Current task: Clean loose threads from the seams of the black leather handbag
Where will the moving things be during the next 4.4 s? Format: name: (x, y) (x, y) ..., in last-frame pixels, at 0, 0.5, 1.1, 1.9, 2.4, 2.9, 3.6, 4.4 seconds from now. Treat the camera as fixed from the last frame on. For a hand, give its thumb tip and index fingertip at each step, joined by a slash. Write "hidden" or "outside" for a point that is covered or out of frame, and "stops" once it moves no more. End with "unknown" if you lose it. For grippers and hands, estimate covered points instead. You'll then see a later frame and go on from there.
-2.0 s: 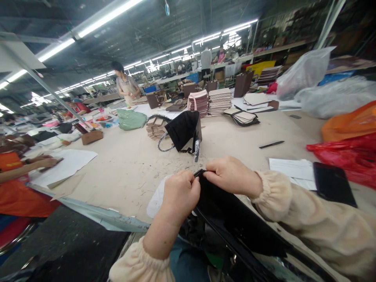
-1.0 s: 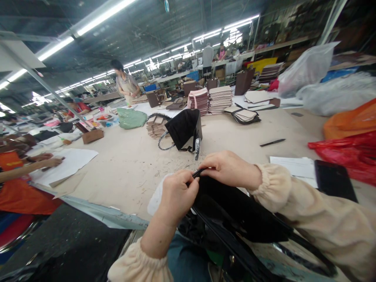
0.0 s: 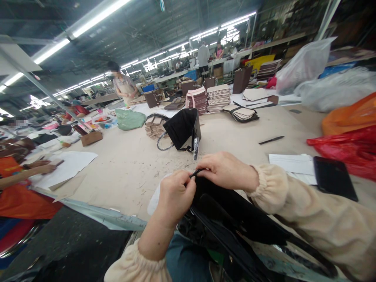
left hand: (192, 179)/(191, 189) (192, 177)/(192, 186) (193, 175)/(191, 186) (193, 174)/(190, 185) (192, 175)/(191, 186) (190, 190)/(185, 174) (189, 186)/(190, 183) (193, 183)/(193, 183)
right hand: (200, 173)/(198, 174) (201, 172)/(200, 174) (205, 175)/(196, 167) (202, 156)/(202, 165) (198, 174)/(192, 173) (198, 172)/(195, 172) stops

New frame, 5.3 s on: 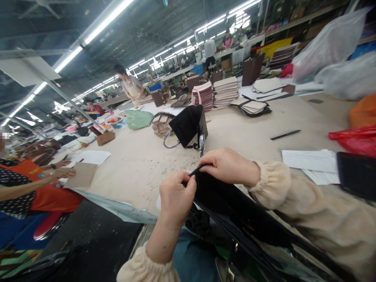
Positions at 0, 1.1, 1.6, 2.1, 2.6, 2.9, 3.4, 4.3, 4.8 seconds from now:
black leather handbag: (240, 227) (239, 223) (236, 228) (230, 228) (228, 230) (215, 234) (211, 205) (212, 180) (231, 235)
left hand: (192, 177)/(193, 183) (190, 178)/(191, 185) (189, 177)/(190, 183) (190, 177)/(191, 184) (188, 182)/(189, 188) (191, 185)/(191, 190) (195, 178)/(195, 183) (192, 176)/(194, 179) (199, 182)/(197, 184)
right hand: (202, 169)/(200, 170) (200, 176)/(197, 172) (194, 172)/(204, 172) (204, 166)/(202, 160) (195, 175)/(202, 176) (201, 178)/(210, 182) (200, 173)/(205, 175) (213, 158)/(216, 165) (201, 179)/(195, 176)

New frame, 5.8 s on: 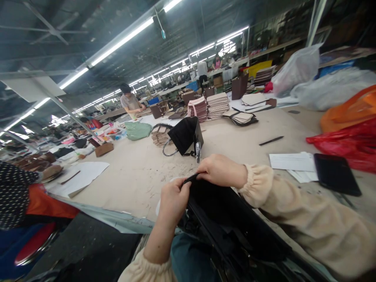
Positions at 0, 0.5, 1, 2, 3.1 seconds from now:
left hand: (189, 183)/(193, 181) (193, 190)/(192, 180) (190, 183)/(192, 187) (191, 179)/(192, 184) (195, 185)/(193, 180)
right hand: (199, 176)/(199, 176) (199, 176)/(199, 177) (197, 176)/(199, 177) (197, 178)/(195, 177) (221, 187)/(209, 165)

